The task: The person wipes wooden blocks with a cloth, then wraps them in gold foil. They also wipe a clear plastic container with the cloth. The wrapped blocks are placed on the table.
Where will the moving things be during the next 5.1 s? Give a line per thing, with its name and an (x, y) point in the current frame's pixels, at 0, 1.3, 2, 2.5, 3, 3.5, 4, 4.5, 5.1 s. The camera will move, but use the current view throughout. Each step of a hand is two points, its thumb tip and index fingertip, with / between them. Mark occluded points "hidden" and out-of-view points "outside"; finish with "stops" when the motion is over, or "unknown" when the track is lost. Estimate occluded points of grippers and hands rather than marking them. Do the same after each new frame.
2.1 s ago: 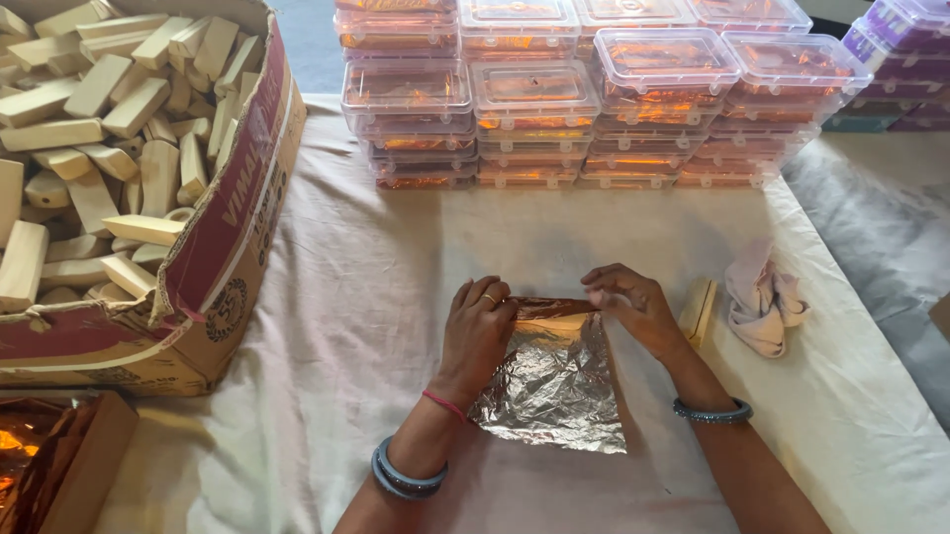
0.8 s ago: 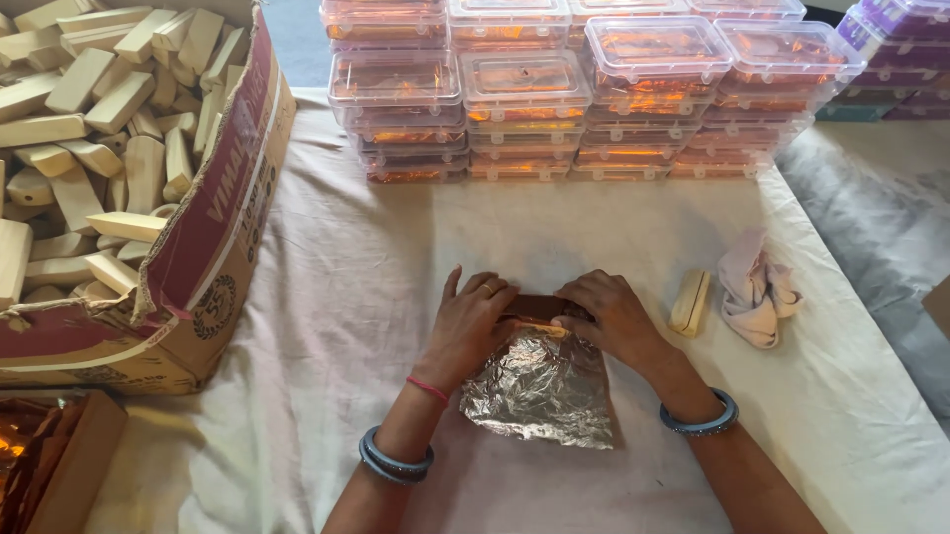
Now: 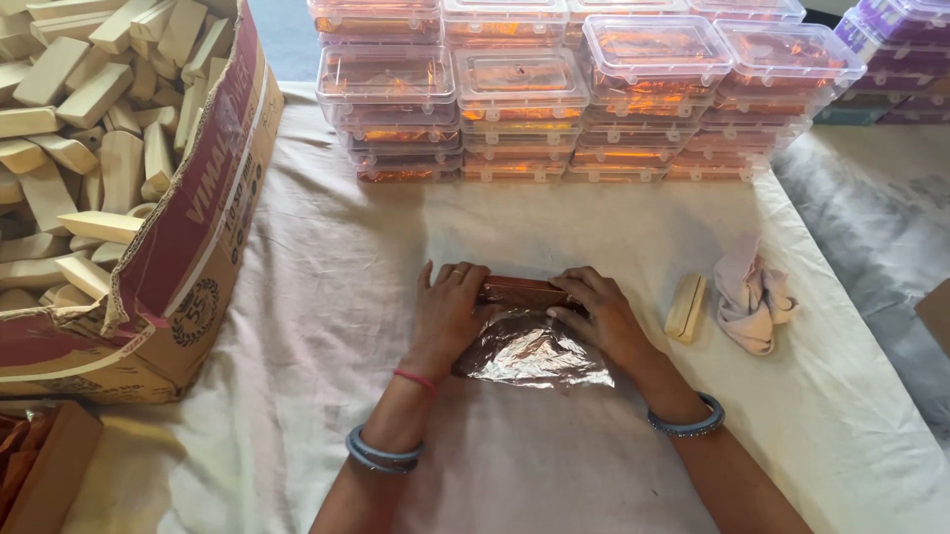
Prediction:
wooden block in dark copper foil: (522, 294) (523, 300) (525, 299) (528, 302) (532, 307) (529, 295) (533, 294) (525, 309) (524, 319)
left hand: (495, 309)/(487, 273) (519, 345)/(521, 311) (516, 337)/(513, 324) (506, 346)/(509, 317) (504, 345)/(505, 331) (508, 348)/(515, 326) (520, 371)/(521, 351) (523, 370)/(524, 351) (427, 301)/(433, 300)
right hand: (552, 314)/(553, 279) (559, 315)/(557, 285) (562, 315)/(560, 284) (566, 318)/(560, 291) (564, 320)/(567, 302) (560, 318)/(561, 280) (563, 304)/(567, 280) (556, 315)/(557, 287) (559, 316)/(558, 292)

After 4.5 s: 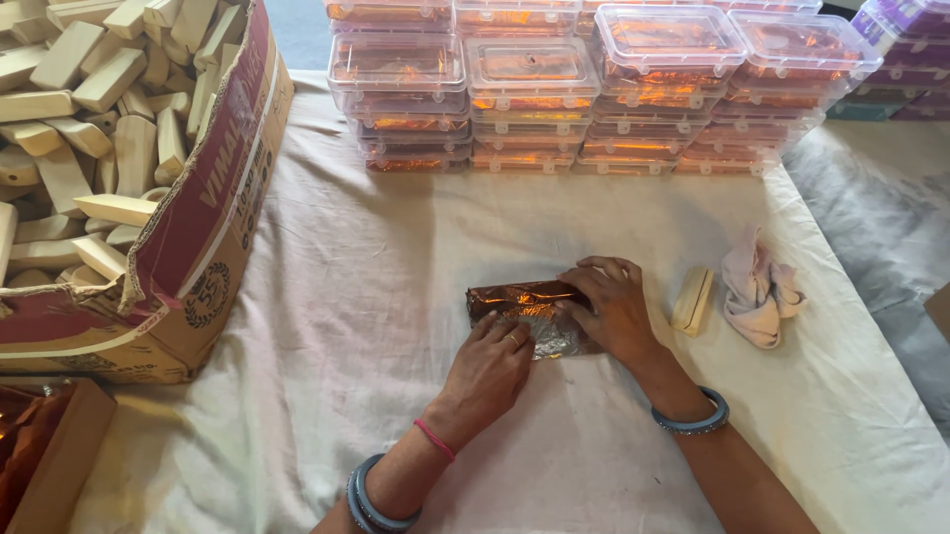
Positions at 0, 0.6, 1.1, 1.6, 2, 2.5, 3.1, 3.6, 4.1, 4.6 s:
wooden block in dark copper foil: (530, 301) (534, 314) (529, 313) (544, 307) (544, 304) (537, 299) (535, 309) (527, 311) (525, 277) (537, 216)
left hand: (528, 361)/(528, 343) (432, 291)/(437, 290) (467, 289)/(464, 303) (507, 304)/(517, 295) (505, 306)/(517, 292) (503, 300)/(508, 269) (504, 312)/(507, 288) (507, 321)/(497, 293) (540, 359)/(538, 316) (552, 393)/(564, 380)
right hand: (561, 307)/(563, 279) (563, 309)/(564, 285) (563, 311)/(561, 287) (566, 310)/(562, 289) (556, 307)/(558, 283) (552, 312)/(557, 278) (557, 320)/(556, 292) (556, 335)/(560, 311) (561, 299)/(556, 267) (570, 237)/(564, 208)

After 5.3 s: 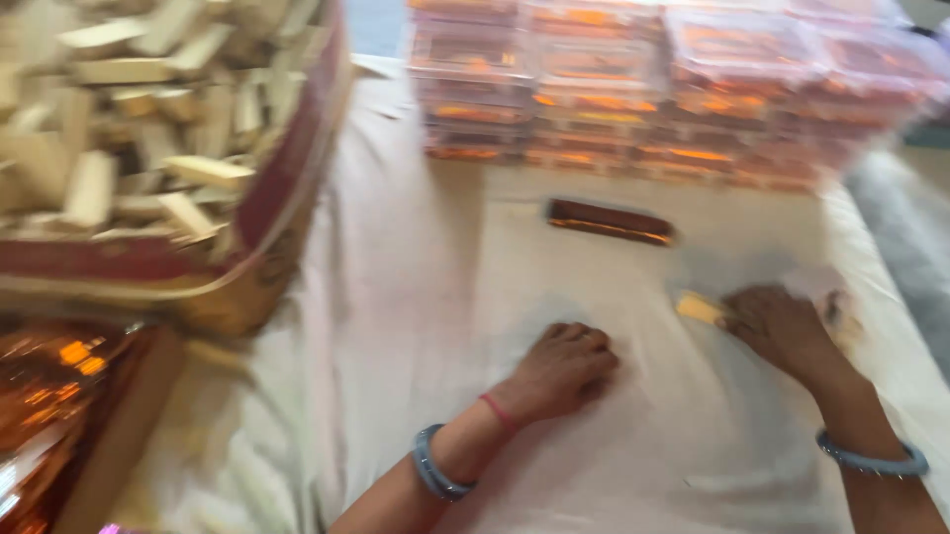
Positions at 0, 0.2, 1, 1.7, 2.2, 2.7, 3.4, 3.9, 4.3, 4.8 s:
pale wooden block: (710, 311) (626, 314) (626, 325) (626, 325) (628, 323) (630, 325) (624, 317) (645, 319) (649, 311) (654, 303)
orange-gold and silver foil sheet: hidden hidden outside outside (24, 389) outside (457, 301) (562, 310) (573, 326) (584, 334)
left hand: (598, 382)/(607, 365) (592, 385)/(601, 368) outside outside outside outside (494, 357)/(501, 341) (591, 391)/(599, 370) (617, 447)/(593, 418) (597, 333)/(597, 294)
right hand: (728, 330)/(727, 305) (647, 326)/(649, 304) (627, 332)/(623, 296) (627, 332)/(624, 295) (628, 331)/(625, 296) (630, 333)/(627, 296) (624, 328)/(624, 296) (658, 313)/(658, 282) (604, 354)/(589, 326) (633, 318)/(631, 301)

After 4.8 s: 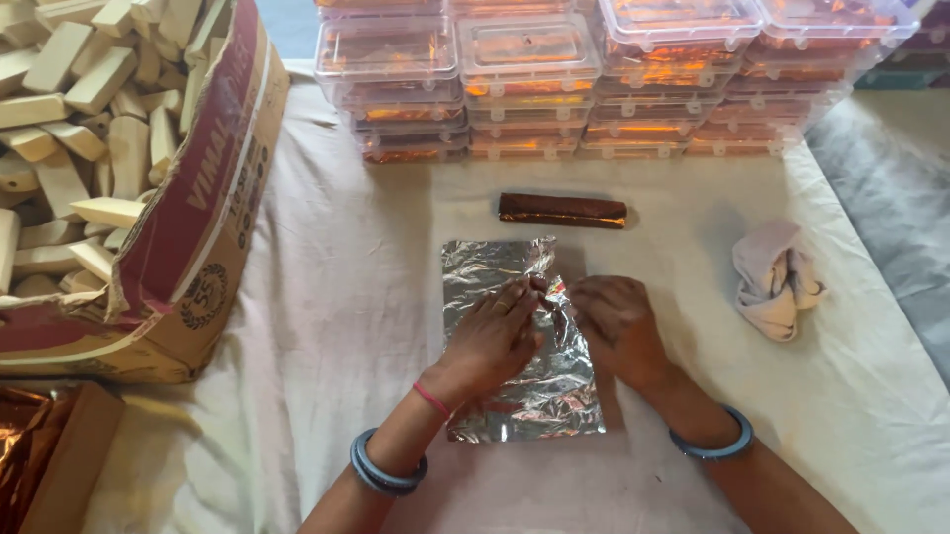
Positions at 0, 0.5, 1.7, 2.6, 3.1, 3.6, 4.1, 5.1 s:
pale wooden block: (592, 297) (599, 287) (545, 293) (532, 293) stops
orange-gold and silver foil sheet: (520, 341) (511, 320) (528, 342) (531, 346) (535, 357) (533, 344) (528, 343) (539, 363)
left hand: (536, 337)/(534, 295) (551, 364)/(546, 300) (566, 416)/(564, 337) (569, 411)/(566, 339) (562, 395)/(559, 345) (557, 385)/(556, 347) (542, 395)/(547, 372) (498, 309)/(509, 285)
right hand: (569, 318)/(565, 300) (605, 306)/(613, 284) (554, 301)/(562, 282) (570, 264)/(572, 247) (570, 274)/(569, 264) (553, 296)/(555, 274) (554, 308)/(553, 279) (553, 306)/(553, 285)

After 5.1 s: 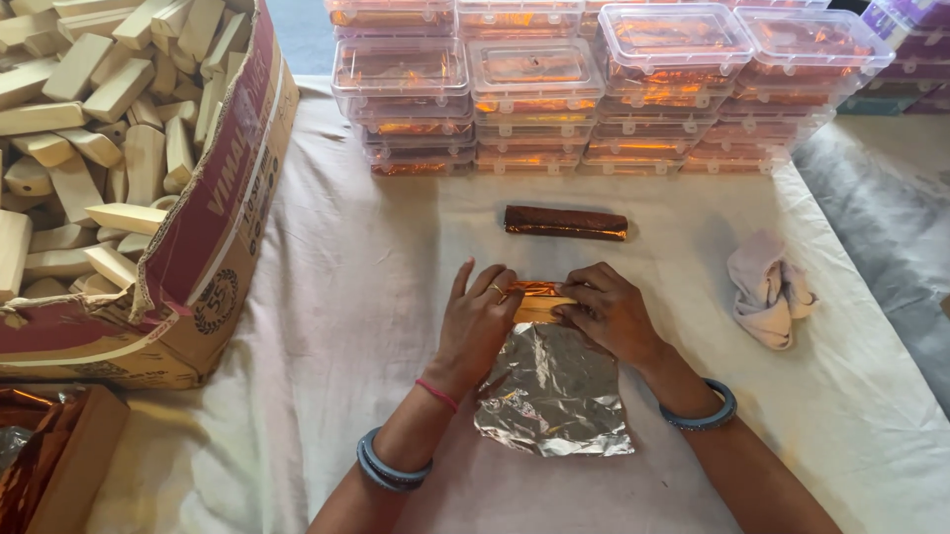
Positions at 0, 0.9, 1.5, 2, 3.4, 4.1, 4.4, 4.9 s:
orange-gold and silver foil sheet: (549, 368) (560, 369) (560, 360) (557, 340) (554, 328) (549, 322) (555, 340) (560, 347)
left hand: (509, 315)/(520, 292) (509, 315)/(516, 288) (499, 254)/(490, 255) (518, 302)/(518, 286) (526, 303)/(514, 285) (552, 376)/(557, 360) (552, 369)/(538, 363) (549, 367)/(546, 342)
right hand: (562, 313)/(562, 293) (564, 291)/(561, 275) (563, 305)/(559, 280) (565, 303)/(560, 280) (567, 297)/(568, 261) (563, 309)/(562, 282) stops

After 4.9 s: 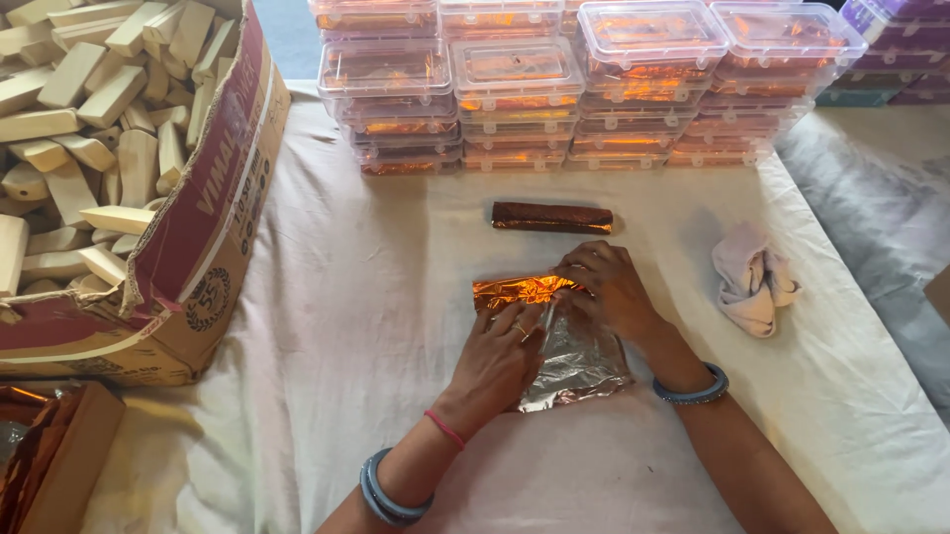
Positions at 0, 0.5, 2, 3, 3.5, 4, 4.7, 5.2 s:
orange-gold and silver foil sheet: (552, 338) (552, 337) (556, 328) (543, 328) (537, 325) stops
left hand: (541, 359)/(538, 333) (537, 356)/(538, 325) (522, 302)/(513, 279) (571, 378)/(565, 344) (574, 379)/(567, 335) (595, 411)/(587, 349) (595, 419)/(592, 360) (596, 420)/(592, 359)
right hand: (562, 300)/(557, 273) (560, 298)/(560, 274) (567, 300)/(566, 288) (560, 305)/(561, 278) (555, 308)/(552, 282) (556, 307)/(555, 298) (556, 319)/(548, 300) (556, 314)/(548, 287)

